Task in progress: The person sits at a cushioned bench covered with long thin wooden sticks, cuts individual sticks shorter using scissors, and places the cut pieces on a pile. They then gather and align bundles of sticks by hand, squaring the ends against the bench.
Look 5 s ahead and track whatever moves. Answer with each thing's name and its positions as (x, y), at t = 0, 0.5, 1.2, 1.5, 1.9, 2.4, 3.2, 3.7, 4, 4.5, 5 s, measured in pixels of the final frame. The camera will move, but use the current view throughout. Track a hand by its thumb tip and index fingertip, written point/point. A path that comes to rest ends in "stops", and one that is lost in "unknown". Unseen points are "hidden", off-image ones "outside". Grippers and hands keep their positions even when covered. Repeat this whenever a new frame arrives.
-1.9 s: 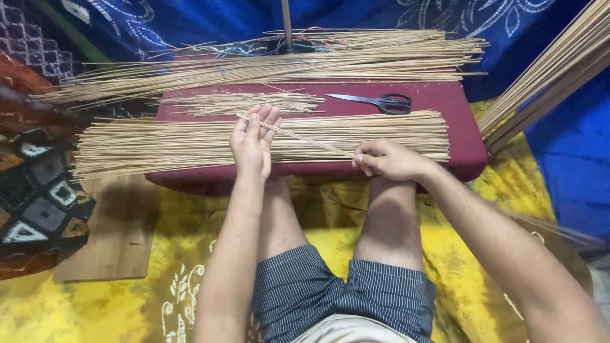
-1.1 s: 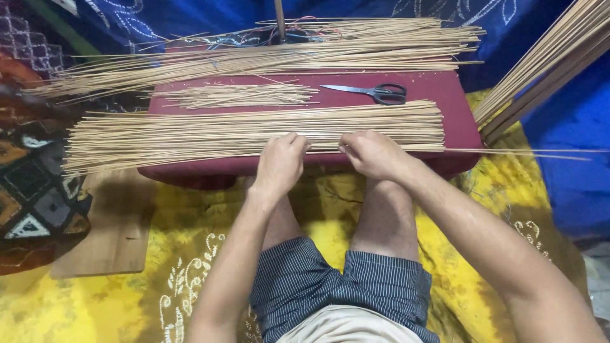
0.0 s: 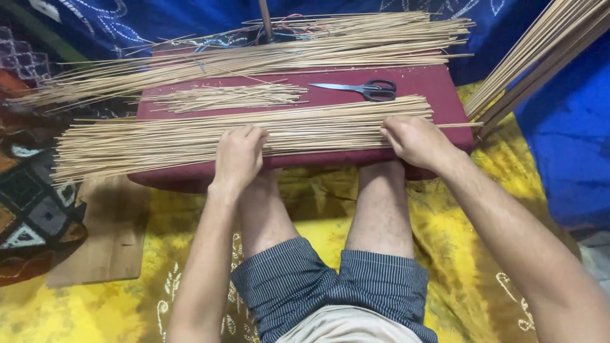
pair of long thin wooden sticks: (300, 139) (265, 142) hidden hidden hidden hidden hidden hidden hidden hidden hidden
left hand: (261, 140)/(266, 138) (324, 141)/(327, 140) (332, 116)/(335, 117) (334, 118)/(335, 113) (331, 149)/(319, 111) (326, 155)/(313, 109) (323, 157)/(308, 114) (253, 127)/(240, 114) (256, 127)/(246, 114) (252, 124)/(244, 117) (250, 123)/(242, 117)
right hand: (389, 131)/(387, 132) (351, 144)/(352, 143) (441, 108)/(442, 99) (439, 111)/(441, 103) (426, 132)/(452, 102) (421, 155)/(447, 96) (402, 136)/(418, 85) (284, 94)/(286, 90) (271, 85)/(275, 84) (268, 91)/(270, 89) (240, 110)/(238, 86)

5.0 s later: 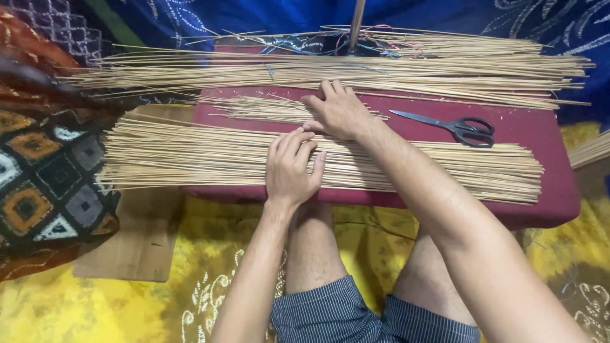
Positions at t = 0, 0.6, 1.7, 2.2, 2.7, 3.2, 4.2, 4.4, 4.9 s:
left hand: (325, 152)/(317, 143) (325, 152)/(316, 143) (325, 154)/(317, 145) (323, 153)/(317, 146) (366, 226)/(360, 224) (348, 238)/(350, 241) (352, 241)/(359, 242) stops
right hand: (306, 126)/(308, 99) (354, 133)/(354, 95) (346, 136)/(343, 100) (404, 152)/(411, 137) (374, 249)/(381, 239) (427, 217)/(431, 212) (437, 200)/(442, 198) (437, 198)/(442, 194) (460, 209)/(461, 205)

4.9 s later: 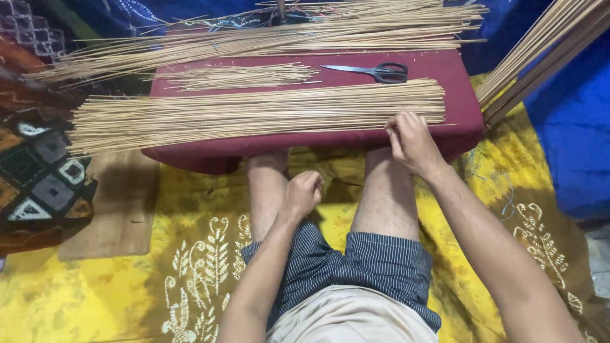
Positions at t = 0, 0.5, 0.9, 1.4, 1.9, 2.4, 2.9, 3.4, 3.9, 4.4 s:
small bunch of long thin wooden sticks: (272, 133) (296, 174) (264, 227) (247, 245) (257, 261) (250, 263) (260, 255) (258, 248) (271, 248) (239, 217)
long thin wooden stick: hidden hidden hidden hidden hidden (255, 138) (205, 164) (247, 242) hidden hidden
left hand: (314, 187)/(319, 186) (341, 177)/(355, 168) (303, 205)/(303, 209) (307, 195)/(311, 195) (298, 203)/(299, 195) (297, 211)/(298, 206) (313, 209)/(318, 205) (328, 204)/(334, 203) (343, 193)/(353, 196) (353, 189)/(359, 189)
right hand: (389, 133)/(388, 128) (356, 158)/(355, 154) (363, 176)/(360, 174) (401, 127)/(400, 124) (402, 121)/(403, 120) (405, 120)/(407, 117) (383, 162)/(380, 158) (367, 193)/(363, 184) (374, 177)/(381, 153) (371, 192)/(362, 177)

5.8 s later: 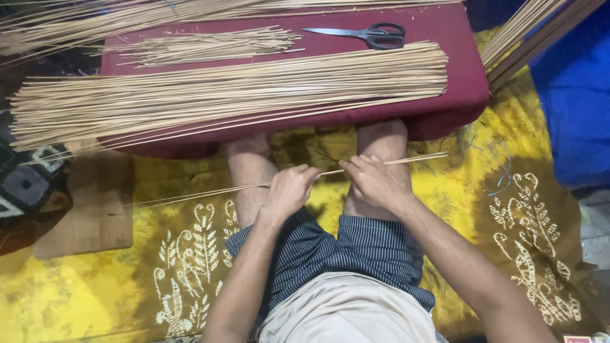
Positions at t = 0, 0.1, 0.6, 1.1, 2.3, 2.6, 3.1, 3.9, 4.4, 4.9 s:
small bunch of long thin wooden sticks: (281, 183) (284, 181) (274, 183) (274, 183) (275, 182) (275, 182) (269, 184) (273, 182) (268, 183) (263, 183)
long thin wooden stick: (248, 119) (248, 119) (248, 119) (267, 124) (277, 183) hidden hidden hidden hidden hidden
left hand: (315, 176)/(316, 177) (317, 176)/(315, 173) (294, 120)/(297, 115) (300, 125)/(297, 127) (311, 180)/(312, 176) (311, 180)/(314, 178) (322, 179)/(324, 172) (306, 182)/(308, 170) (293, 182)/(299, 178) (273, 125)/(272, 117)
right hand: (356, 182)/(347, 166) (350, 181)/(345, 164) (348, 112)/(348, 106) (354, 119)/(355, 120) (364, 174)/(363, 170) (366, 172)/(365, 169) (492, 150)/(457, 132) (365, 172)/(369, 165) (340, 181)/(337, 172) (333, 116)/(332, 110)

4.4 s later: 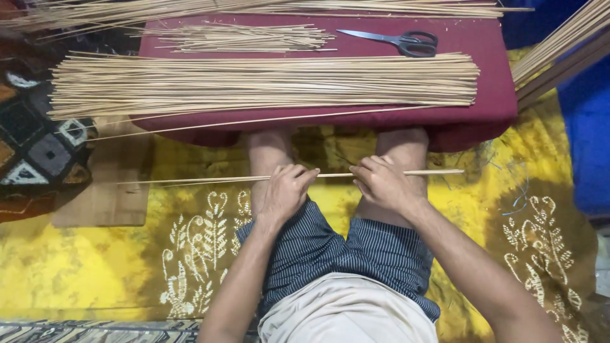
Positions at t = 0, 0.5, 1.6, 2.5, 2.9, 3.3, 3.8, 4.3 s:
long thin wooden stick: (262, 120) (257, 119) (293, 179) hidden hidden hidden hidden hidden
left hand: (310, 178)/(316, 175) (297, 120)/(298, 112) (316, 178)/(316, 179) (308, 183)/(312, 179) (303, 183)/(313, 181) (302, 181)/(314, 180) (303, 181)/(315, 181) (308, 183)/(316, 182)
right hand: (357, 183)/(355, 173) (358, 116)/(358, 110) (379, 180)/(381, 180) (373, 180)/(376, 179) (376, 182)/(370, 176) (373, 183)/(370, 168) (486, 143)/(435, 138) (406, 143)/(403, 143)

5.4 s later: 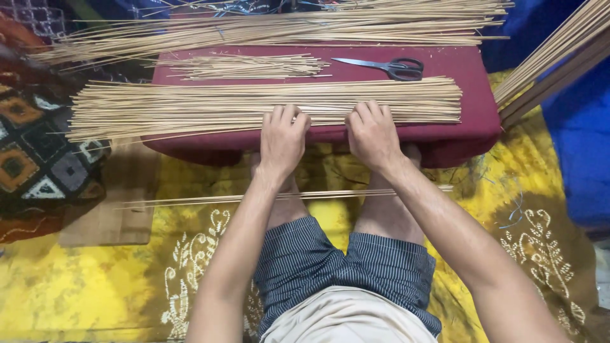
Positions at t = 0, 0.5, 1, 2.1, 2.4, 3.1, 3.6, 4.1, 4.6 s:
long thin wooden stick: (281, 127) (289, 175) (277, 190) (285, 196) hidden hidden hidden hidden hidden
left hand: (308, 120)/(305, 123) (324, 171)/(322, 174) (325, 191)/(323, 189) (311, 197)/(313, 197) (311, 199)/(313, 197) (311, 166)/(315, 159) (310, 125)/(310, 124) stops
right hand: (349, 120)/(350, 122) (368, 171)/(368, 170) (370, 191)/(371, 189) (356, 194)/(356, 195) (356, 197)/(355, 195) (358, 159)/(360, 153) (354, 124)/(355, 123) stops

